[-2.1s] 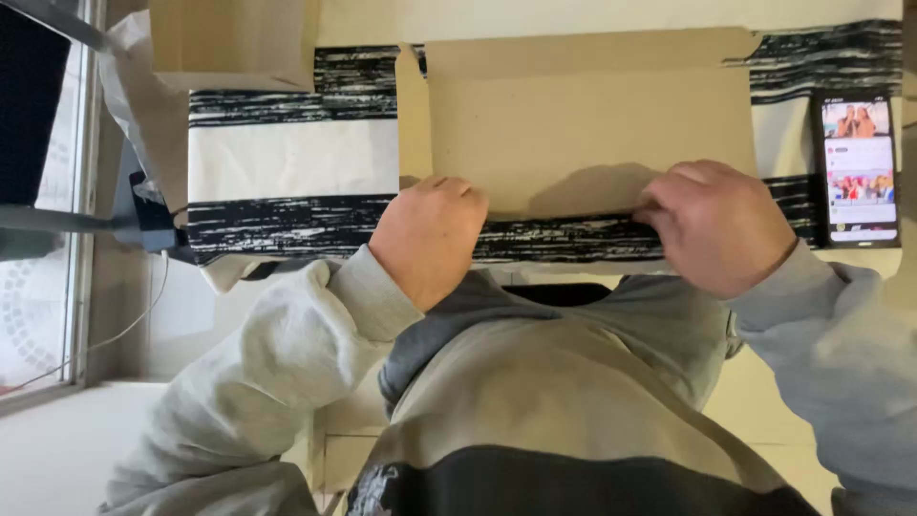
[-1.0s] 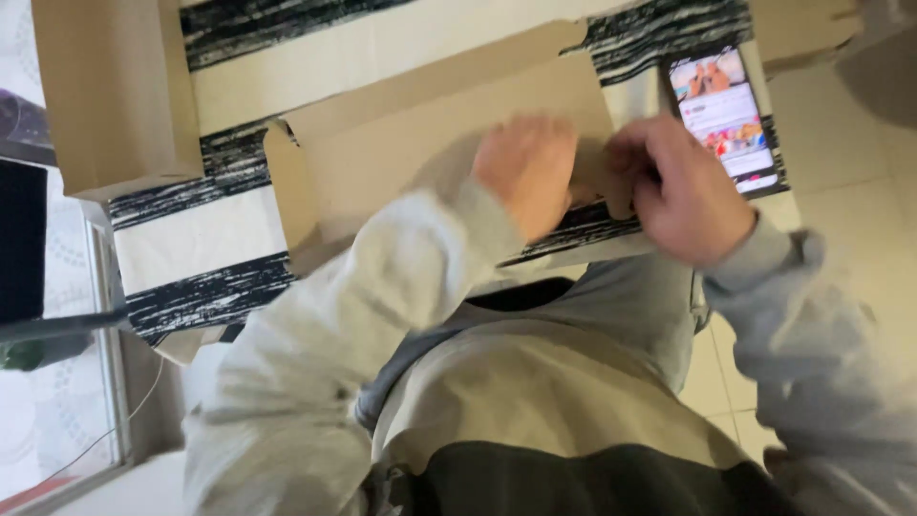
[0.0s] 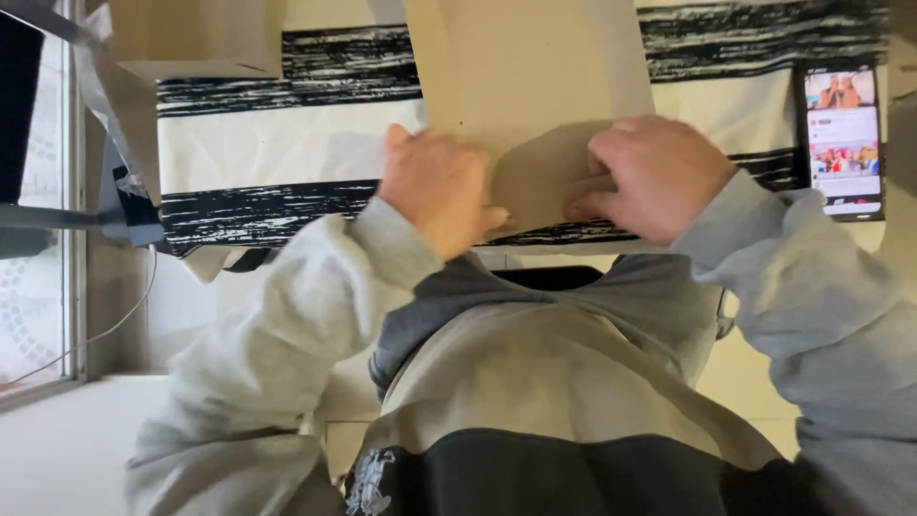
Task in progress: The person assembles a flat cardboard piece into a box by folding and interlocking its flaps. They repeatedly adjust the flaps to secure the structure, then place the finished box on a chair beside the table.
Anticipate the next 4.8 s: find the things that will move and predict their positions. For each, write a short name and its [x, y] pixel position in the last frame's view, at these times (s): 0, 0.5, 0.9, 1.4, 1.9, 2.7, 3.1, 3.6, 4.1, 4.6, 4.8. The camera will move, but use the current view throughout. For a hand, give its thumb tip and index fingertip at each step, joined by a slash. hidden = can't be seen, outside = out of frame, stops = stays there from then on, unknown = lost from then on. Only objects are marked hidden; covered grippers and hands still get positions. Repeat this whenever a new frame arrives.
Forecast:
folded cardboard tray box: [530, 79] [553, 97] [513, 111] [504, 98] [501, 98] [501, 146] [458, 82] [461, 96] [457, 87] [458, 158] [476, 159]
left hand: [497, 221]/[464, 192] [456, 212]/[507, 183] [557, 244]/[551, 241] [596, 196]/[587, 202] [579, 216]/[590, 216] [382, 284]/[418, 236] [515, 220]/[509, 222] [522, 210]/[529, 207] [518, 223]/[526, 219] [467, 295]/[509, 241] [527, 282]/[527, 271]
right hand: [575, 212]/[604, 179] [590, 241]/[584, 229] [637, 246]/[624, 236] [645, 215]/[665, 214] [627, 223]/[673, 206] [613, 219]/[598, 161] [579, 212]/[563, 198] [547, 213]/[567, 203] [556, 220]/[583, 189] [649, 221]/[640, 148] [626, 272]/[613, 263]

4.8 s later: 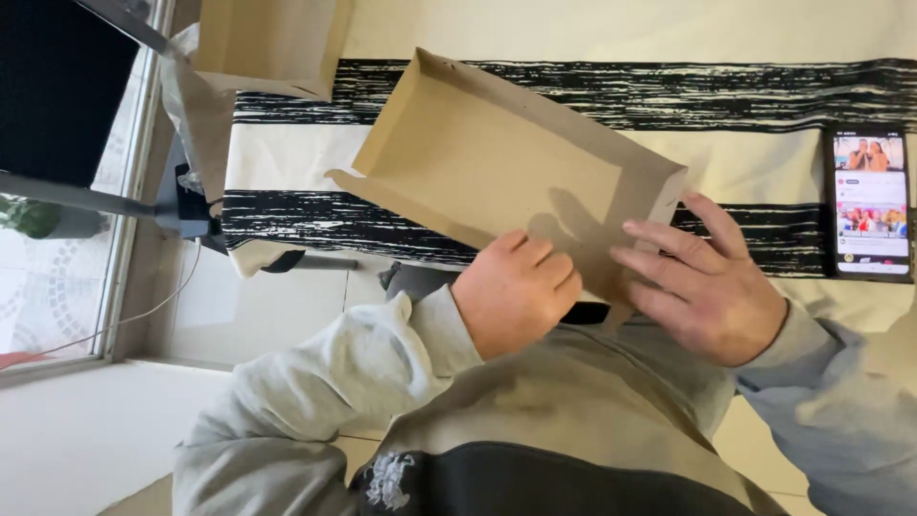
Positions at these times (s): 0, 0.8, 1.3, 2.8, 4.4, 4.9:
folded cardboard tray box: [513, 179] [509, 143] [501, 142] [513, 118] [174, 257] [174, 257]
plastic-wrapped stack of cardboard blanks: [201, 122] [201, 122] [201, 122] [201, 122] [201, 122] [245, 193]
left hand: [553, 301]/[553, 290] [590, 237]/[597, 236] [608, 238]/[611, 236] [545, 242]/[560, 238] [263, 328]/[256, 325] [288, 243]/[305, 249]
right hand: [651, 300]/[639, 290] [615, 236]/[634, 233] [634, 234]/[654, 231] [572, 239]/[586, 238] unknown

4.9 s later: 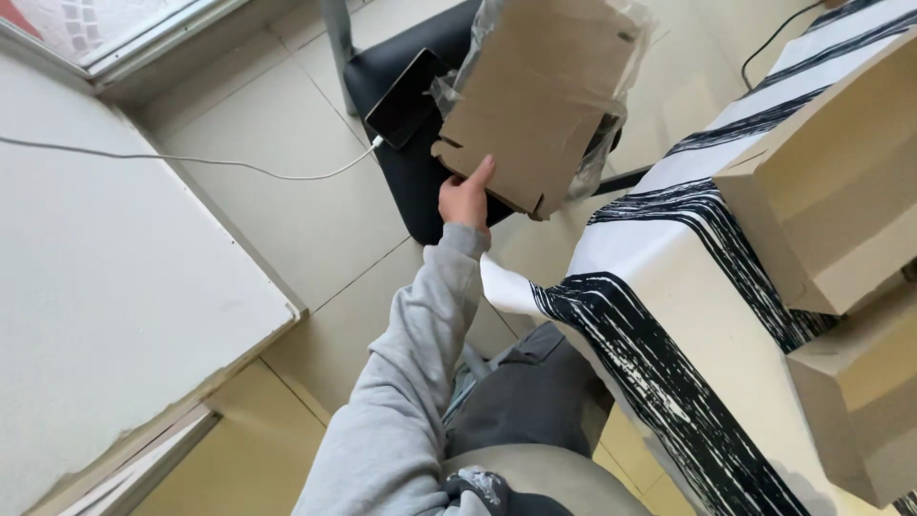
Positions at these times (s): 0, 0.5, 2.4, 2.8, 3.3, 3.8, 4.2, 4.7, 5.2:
plastic-wrapped stack of cardboard blanks: [542, 97] [533, 103] [519, 167] [530, 154] [546, 109] [575, 115] [575, 115] [546, 109] [665, 156]
left hand: [488, 159]/[473, 166] [484, 165]/[460, 163] [476, 225]/[472, 200] [472, 226]/[480, 213] [504, 204]/[508, 186] [534, 468]/[587, 478] [510, 194]/[501, 167] [525, 173]/[522, 165] [481, 211]/[480, 206]

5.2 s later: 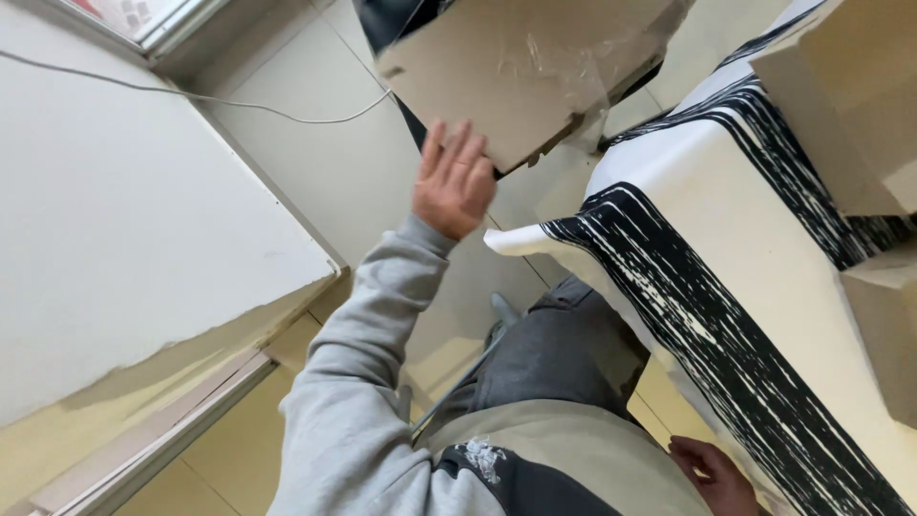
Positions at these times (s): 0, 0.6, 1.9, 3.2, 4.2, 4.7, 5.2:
folded cardboard tray box: [885, 330] [885, 330] [831, 82] [780, 13] stops
die-cut cardboard box blank: [509, 72] [388, 341] [672, 475] [853, 473] [867, 451] [836, 407] [828, 401]
die-cut cardboard box blank: hidden hidden [670, 483] [880, 484] [899, 445] stops
left hand: [487, 168]/[484, 163] [46, 346]/[11, 375] [807, 5]/outside [677, 510]/[761, 482] [721, 456]/[724, 445] [707, 416]/[718, 375] [741, 472]/[825, 431]
right hand: [676, 459]/[678, 444] [700, 481]/[713, 435] outside outside outside [761, 488]/[777, 495] outside

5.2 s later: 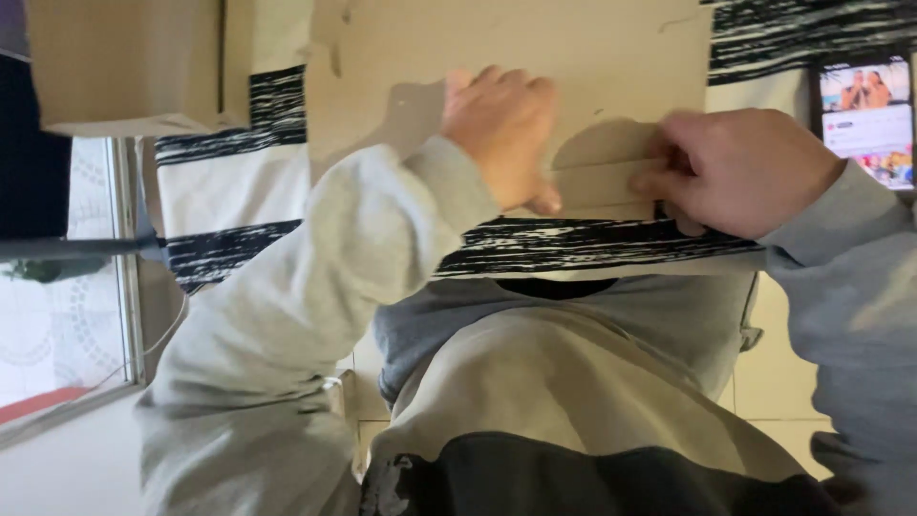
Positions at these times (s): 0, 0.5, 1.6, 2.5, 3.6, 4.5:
die-cut cardboard box blank: [509, 100] [509, 94] [543, 94] [538, 171] [505, 119] [519, 93]
left hand: [550, 206]/[536, 115] [630, 212]/[628, 166] [523, 230]/[489, 155] [355, 304]/[362, 269] [441, 255]/[446, 217] [432, 187]/[412, 166]
right hand: [645, 189]/[675, 171] [730, 191]/[720, 132] [608, 201]/[639, 163] [555, 253]/[525, 234] [525, 240]/[512, 205] [574, 178]/[591, 157]

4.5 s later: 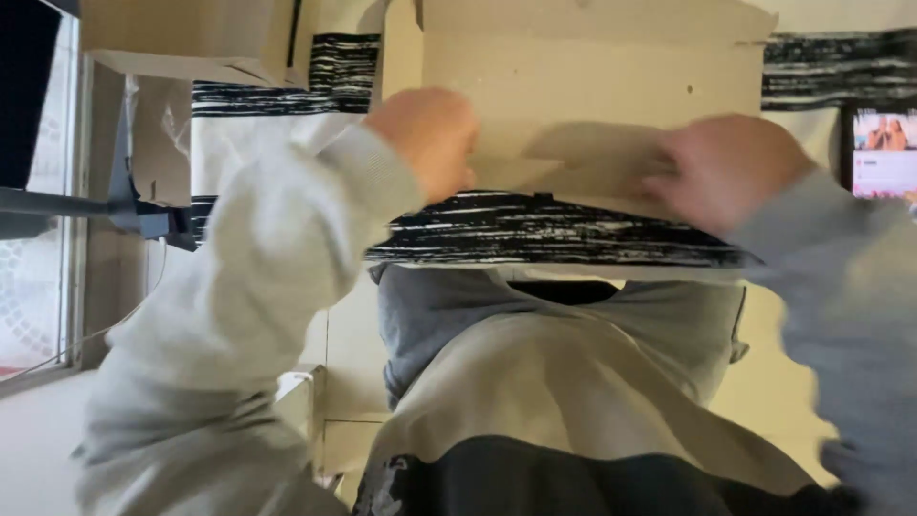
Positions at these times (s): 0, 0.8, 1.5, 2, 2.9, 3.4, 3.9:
die-cut cardboard box blank: [580, 97] [555, 116] [627, 153] [590, 77] [588, 112] [513, 121] [503, 114]
left hand: [480, 181]/[461, 159] [605, 206]/[603, 108] [592, 288]/[637, 274] [558, 247]/[553, 239] [523, 229]/[542, 209] [607, 221]/[599, 220] [593, 221]/[602, 220]
right hand: [622, 187]/[638, 169] [692, 181]/[705, 155] [703, 258]/[710, 237] [641, 241]/[632, 215] [614, 274]/[604, 260] [643, 237]/[656, 226] [632, 222]/[649, 218]

